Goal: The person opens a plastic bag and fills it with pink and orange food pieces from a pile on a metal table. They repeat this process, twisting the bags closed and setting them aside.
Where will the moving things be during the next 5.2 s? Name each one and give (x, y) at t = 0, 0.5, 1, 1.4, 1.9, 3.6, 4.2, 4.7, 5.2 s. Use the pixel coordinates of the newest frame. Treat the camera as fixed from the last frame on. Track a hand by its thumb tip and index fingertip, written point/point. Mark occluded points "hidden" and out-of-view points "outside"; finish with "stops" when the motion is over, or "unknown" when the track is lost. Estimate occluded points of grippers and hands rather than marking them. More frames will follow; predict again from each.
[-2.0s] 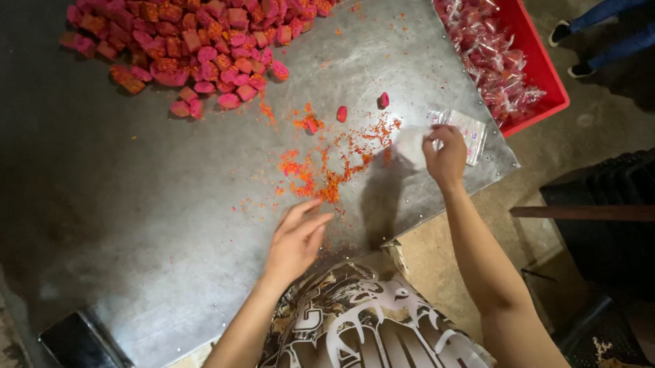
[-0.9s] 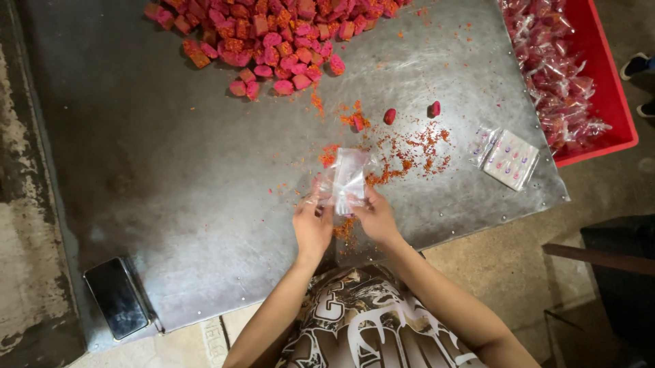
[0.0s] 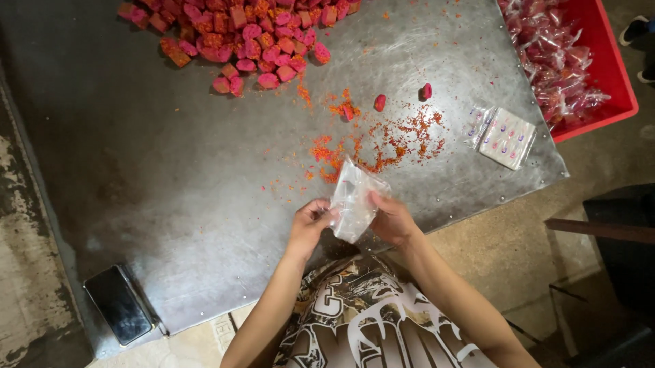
stack of clear plastic bags: (354, 202) (339, 201) (305, 210) (305, 210) (305, 210) (315, 218) (318, 212) (320, 213) (322, 215)
clear plastic wrapper: (359, 196) (404, 149) (371, 152) (354, 195) (355, 202) hidden hidden hidden hidden
left hand: (336, 212)/(335, 208) (319, 207)/(313, 202) (319, 198)/(310, 178) (347, 187)/(346, 187) (346, 224)/(353, 208) (12, 270)/outside (338, 230)/(331, 220) (334, 224)/(329, 226) (331, 223)/(330, 214)
right hand: (373, 189)/(358, 185) (434, 163)/(425, 150) (421, 156)/(404, 133) (352, 198)/(353, 193) (364, 192)/(365, 180) (366, 213)/(365, 209) (385, 209)/(391, 199) (371, 215)/(369, 210) (360, 241)/(346, 224)

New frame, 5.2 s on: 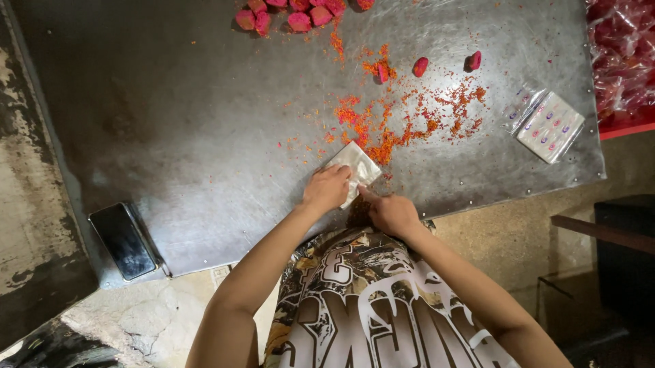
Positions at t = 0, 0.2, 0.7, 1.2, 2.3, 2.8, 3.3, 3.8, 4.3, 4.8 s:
stack of clear plastic bags: (354, 170) (354, 168) (354, 178) (340, 160) (350, 141) (330, 170) (374, 178) (374, 187) (351, 203) (351, 226)
left hand: (347, 185)/(347, 175) (351, 197)/(348, 178) (347, 184)/(342, 174) (319, 152)/(307, 151) (321, 147)/(324, 143) (322, 139)/(328, 131) (342, 139)/(351, 152) (366, 148)/(372, 147) (327, 133)/(337, 144) (310, 137)/(307, 156)
right hand: (374, 207)/(362, 187) (369, 198)/(359, 181) (376, 199)/(369, 191) (347, 189)/(340, 175) (420, 155)/(417, 154) (338, 132)/(330, 125) (340, 162)/(347, 171) (363, 136)/(362, 149) (341, 141)/(344, 152) (404, 125)/(396, 134)

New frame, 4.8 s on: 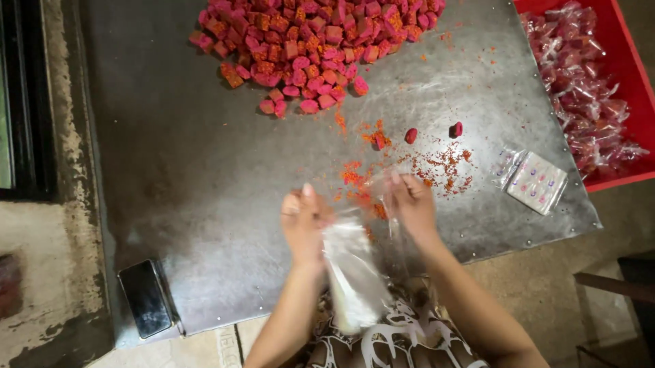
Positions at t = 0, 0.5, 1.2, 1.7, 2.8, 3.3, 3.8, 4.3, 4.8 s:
stack of clear plastic bags: (351, 268) (335, 280) (338, 277) (321, 289) (256, 244) (88, 191) (219, 214) (264, 239) (294, 301)
clear plastic bag: (387, 215) (387, 242) (360, 192) (354, 233) (272, 187) (36, 126) (207, 130) (272, 169) (318, 223)
batch of pink and orange food pieces: (294, 72) (294, 72) (294, 72) (294, 72) (294, 72) (294, 72) (281, 174) (307, 198) (303, 170)
left hand: (313, 194)/(311, 211) (370, 215)/(361, 219) (360, 221)/(345, 222) (356, 241)/(334, 240) (247, 193)/(243, 166) (49, 122)/(49, 107) (210, 138)/(216, 128) (258, 187)/(256, 157) (301, 240)/(308, 209)
right hand: (393, 180)/(387, 188) (376, 203)/(380, 208) (361, 218)/(357, 214) (359, 230)/(357, 232) (346, 221)/(329, 204) (371, 108)/(375, 110) (352, 174)/(356, 150) (356, 198)/(355, 183) (342, 214)/(344, 179)

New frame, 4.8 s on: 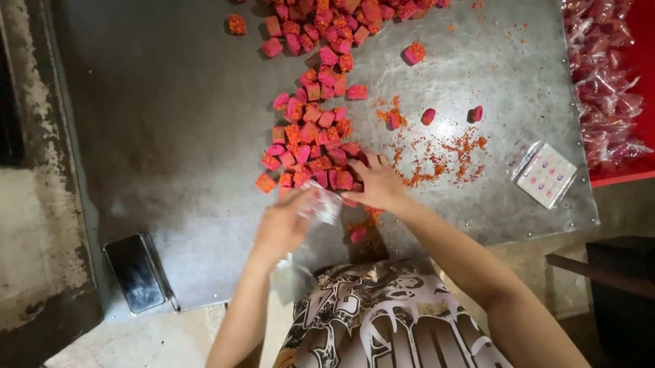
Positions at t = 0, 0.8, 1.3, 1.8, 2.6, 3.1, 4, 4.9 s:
stack of clear plastic bags: (291, 280) (283, 263) (278, 253) (324, 275) (276, 222) (273, 228) (340, 277) (335, 272)
clear plastic bag: (321, 202) (355, 236) (336, 210) (353, 190) (349, 196) (362, 211) (351, 233) (361, 227)
handful of pink and orange food pieces: hidden (361, 169) (389, 189) (378, 215) (350, 203) (364, 220) (352, 236) (372, 238)
left hand: (302, 219)/(312, 188) (338, 248)/(351, 220) (318, 226)/(327, 198) (347, 231)/(361, 185) (334, 206)/(332, 175) (343, 206)/(346, 199) (341, 201)/(342, 210) (361, 231)/(361, 216)
right hand: (344, 196)/(349, 159) (357, 182)/(354, 160) (409, 175)/(378, 171) (384, 197)/(365, 196) (361, 215)/(365, 208) (364, 189)/(362, 183) (372, 216)/(363, 214) (359, 221)/(363, 217)

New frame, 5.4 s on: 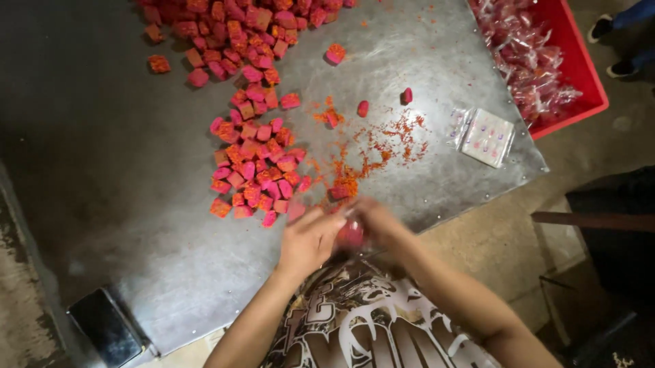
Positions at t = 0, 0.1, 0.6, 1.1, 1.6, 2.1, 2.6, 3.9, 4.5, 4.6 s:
stack of clear plastic bags: (325, 272) (328, 270) (336, 251) (285, 262) (304, 283) (307, 279) (242, 231) (290, 291) (261, 292) (255, 305)
clear plastic bag: (350, 231) (371, 195) hidden hidden hidden hidden hidden hidden hidden hidden
clear plastic bag: hidden hidden (327, 216) (352, 220) (344, 224) (330, 220) (322, 200) (308, 215) (268, 207) (264, 214)
handful of pink and orange food pieces: (350, 235) (370, 196) hidden hidden hidden hidden hidden hidden hidden hidden
handful of pink and orange food pieces: hidden hidden hidden hidden hidden hidden hidden (326, 202) (268, 207) (266, 216)
left hand: (337, 223)/(342, 217) (333, 218)/(332, 210) (317, 200)/(295, 203) (257, 196)/(249, 201) (323, 215)/(317, 223) (326, 221)/(324, 226) (296, 207)/(291, 213) (307, 224)/(305, 194) (272, 230)/(263, 194) (262, 224)/(252, 190)
right hand: (353, 208)/(346, 204) (392, 185)/(383, 186) (332, 203)/(325, 197) (361, 171)/(359, 178) (338, 198)/(345, 197) (335, 199)/(337, 187) (339, 219)/(336, 207) (332, 201)/(326, 190) (325, 224)/(314, 217) (331, 244)/(312, 235)

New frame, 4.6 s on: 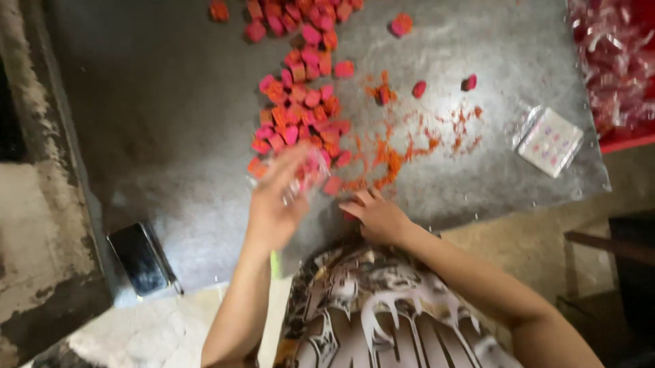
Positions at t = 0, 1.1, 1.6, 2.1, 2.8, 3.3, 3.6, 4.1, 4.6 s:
stack of clear plastic bags: (283, 258) (300, 242) (302, 242) (318, 251) (326, 252) (298, 191) (332, 244) (334, 180) (367, 207)
clear plastic bag: (308, 172) (329, 172) (350, 199) (364, 215) (356, 213) (364, 202) (372, 198) (399, 211) hidden
handful of pink and orange food pieces: (309, 174) (328, 175) (352, 209) (366, 220) (357, 215) (364, 205) (378, 209) (399, 215) hidden
left hand: (303, 181)/(301, 145) (319, 184)/(328, 145) (342, 203)/(336, 169) (344, 194)/(348, 200) (347, 189)/(348, 186) (357, 191)/(365, 170) (364, 194)/(367, 185) (389, 212)/(387, 204) (357, 169)/(353, 170)
right hand: (361, 217)/(344, 204) (342, 174)/(345, 155) (355, 188)/(368, 186) (373, 181)/(363, 181) (376, 197)/(372, 196) (361, 184)/(364, 190) (366, 191)/(368, 186) (414, 185)/(393, 196) (374, 211)/(379, 190)

